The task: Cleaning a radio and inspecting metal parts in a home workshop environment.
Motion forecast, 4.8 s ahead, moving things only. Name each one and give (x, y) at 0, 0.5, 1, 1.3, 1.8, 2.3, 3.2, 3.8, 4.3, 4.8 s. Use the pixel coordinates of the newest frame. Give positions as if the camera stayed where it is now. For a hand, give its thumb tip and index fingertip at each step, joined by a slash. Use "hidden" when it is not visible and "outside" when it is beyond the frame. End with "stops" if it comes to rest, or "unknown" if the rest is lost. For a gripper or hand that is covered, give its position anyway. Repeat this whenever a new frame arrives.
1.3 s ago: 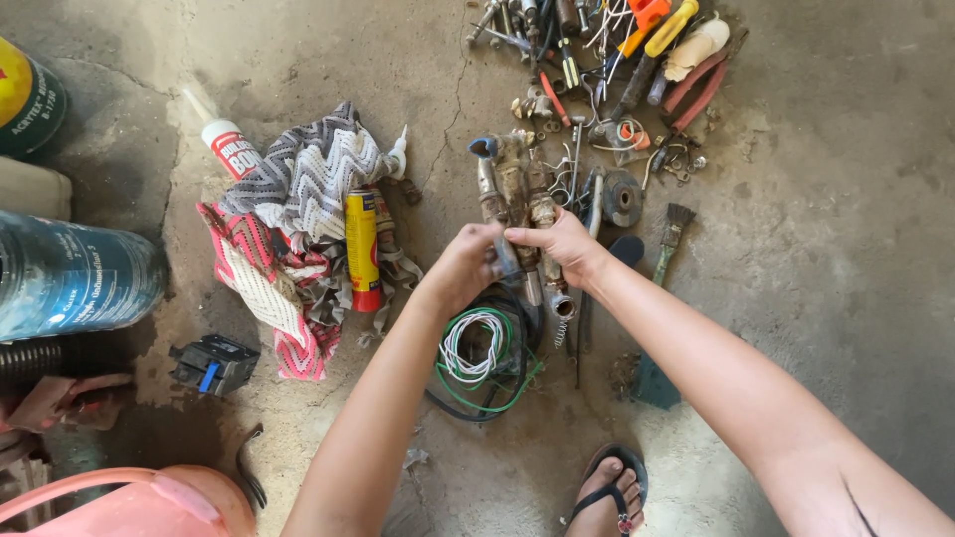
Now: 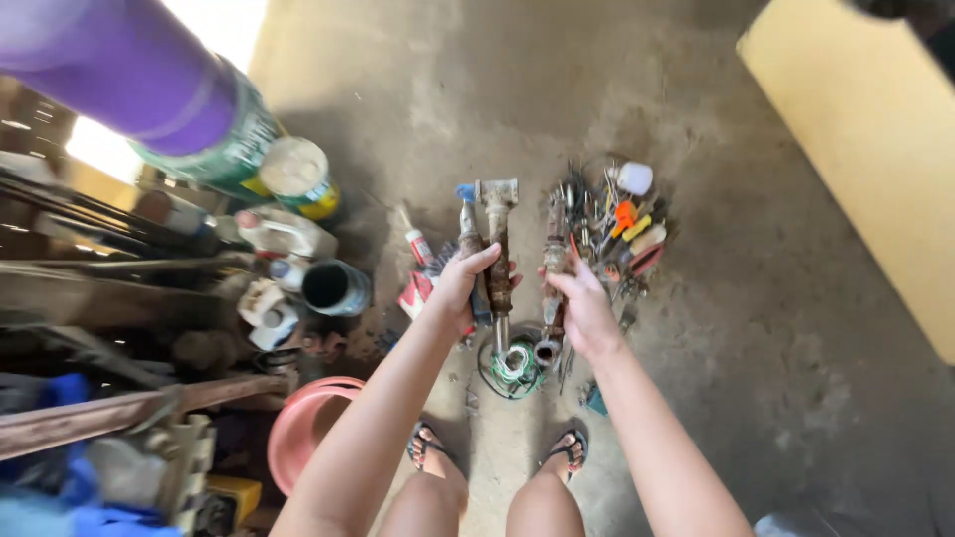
rusty pipe with silver coupling and elbow: (555, 272) (409, 288) outside hidden hidden outside outside outside outside outside
rusty pipe with tee fitting and blue cap: (500, 261) (271, 322) outside outside hidden outside outside outside outside outside
metal nozzle with dark hose: (473, 261) (213, 341) outside outside hidden outside outside outside outside outside
left hand: (498, 246)/(502, 247) (243, 315)/(266, 291) outside unknown
right hand: (552, 275)/(551, 257) (415, 309)/(433, 250) outside outside outside outside outside outside outside outside

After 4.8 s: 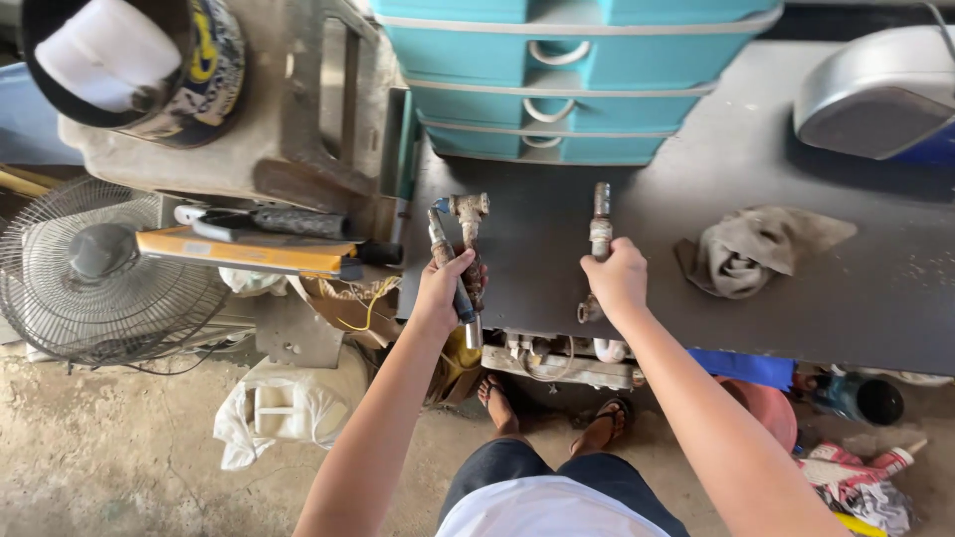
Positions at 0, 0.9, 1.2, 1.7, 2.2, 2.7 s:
rusty pipe with silver coupling and elbow: (600, 249) (462, 229) (460, 220) (456, 202) stops
rusty pipe with tee fitting and blue cap: (472, 265) (449, 255) (472, 242) (507, 228) (507, 225) (497, 219)
metal nozzle with dark hose: (448, 264) (424, 255) (449, 240) (457, 236) (449, 242) (482, 209)
left hand: (470, 250)/(466, 252) (450, 242)/(448, 239) (472, 227)/(472, 225) (481, 229)/(479, 220) (474, 239)/(470, 229) (506, 198)/(505, 201)
right hand: (584, 257)/(603, 253) (455, 228)/(481, 225) (479, 237)/(482, 239) (499, 230)/(520, 224) (494, 223)/(523, 215) (504, 226)/(497, 222)

